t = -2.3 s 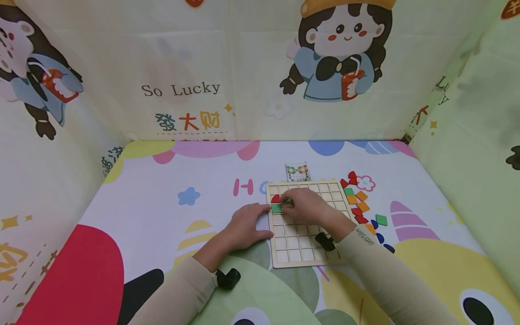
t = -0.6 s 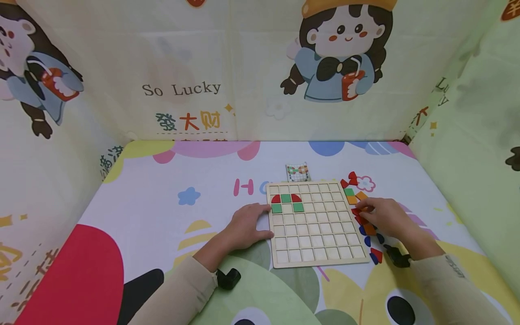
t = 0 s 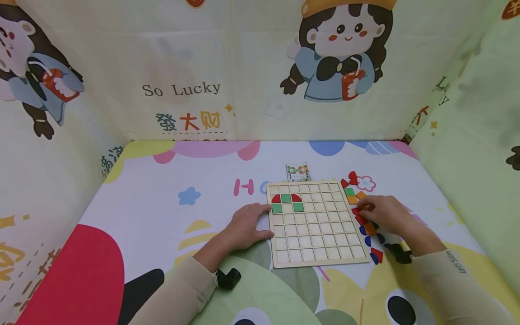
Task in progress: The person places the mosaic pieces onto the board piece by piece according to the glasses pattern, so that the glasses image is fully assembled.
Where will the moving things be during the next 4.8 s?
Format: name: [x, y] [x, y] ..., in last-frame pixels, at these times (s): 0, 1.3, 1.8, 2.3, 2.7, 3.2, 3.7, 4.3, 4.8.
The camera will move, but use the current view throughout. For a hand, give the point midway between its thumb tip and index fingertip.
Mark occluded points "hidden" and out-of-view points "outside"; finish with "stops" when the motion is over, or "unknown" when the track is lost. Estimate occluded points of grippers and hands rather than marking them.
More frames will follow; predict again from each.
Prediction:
red quarter-circle mosaic piece: [356, 212] [356, 207] [337, 206] [313, 209] [297, 213] [283, 218] [278, 218] stops
right hand: [360, 214] [357, 212] [339, 210] [316, 212] [298, 218] [284, 222] [279, 224] stops

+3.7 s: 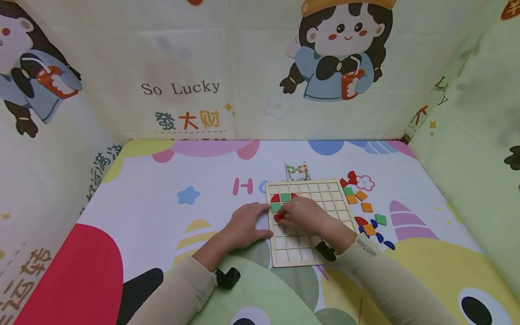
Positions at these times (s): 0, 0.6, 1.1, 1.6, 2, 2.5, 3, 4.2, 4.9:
right hand: [278, 223] [278, 221] [277, 221] [280, 217] [300, 208] [331, 206] [361, 208] [384, 221] [381, 216]

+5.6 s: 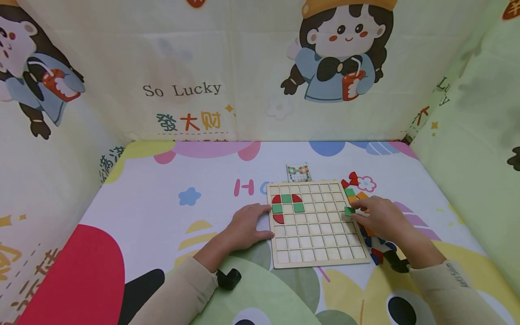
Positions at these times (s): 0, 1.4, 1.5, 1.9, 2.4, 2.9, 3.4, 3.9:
green square mosaic piece: [349, 211] [291, 217] stops
right hand: [352, 215] [293, 219] [292, 220] [288, 221] [288, 221] [317, 197] [347, 186] [355, 185]

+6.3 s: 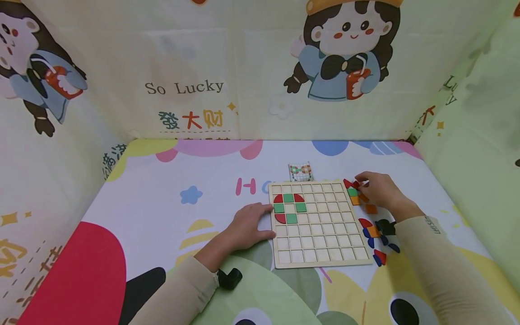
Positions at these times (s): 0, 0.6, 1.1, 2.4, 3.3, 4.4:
red quarter-circle mosaic piece: [356, 184] [357, 186] [353, 183] [308, 213] [301, 217] [301, 218]
right hand: [360, 185] [358, 186] [354, 185] [307, 217] stops

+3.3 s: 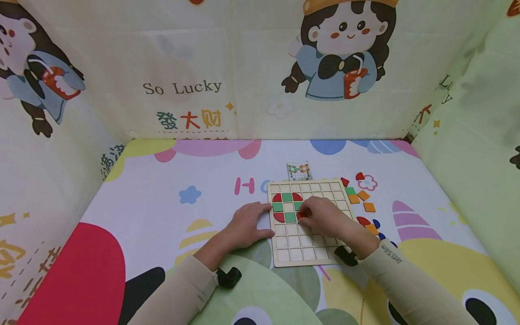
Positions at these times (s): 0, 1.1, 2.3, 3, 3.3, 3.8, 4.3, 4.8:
right hand: [299, 220] [302, 218] [346, 191] [353, 194] stops

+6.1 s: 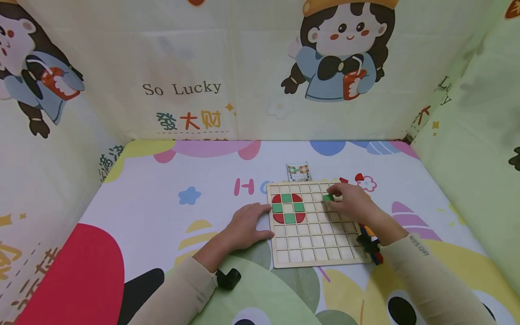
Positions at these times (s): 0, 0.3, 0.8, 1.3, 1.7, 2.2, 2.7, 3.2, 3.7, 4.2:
green square mosaic piece: [328, 199] [320, 202] [310, 205] stops
right hand: [328, 199] [320, 203] [309, 207] [308, 206] [311, 206] [311, 210] [319, 198] [345, 184] stops

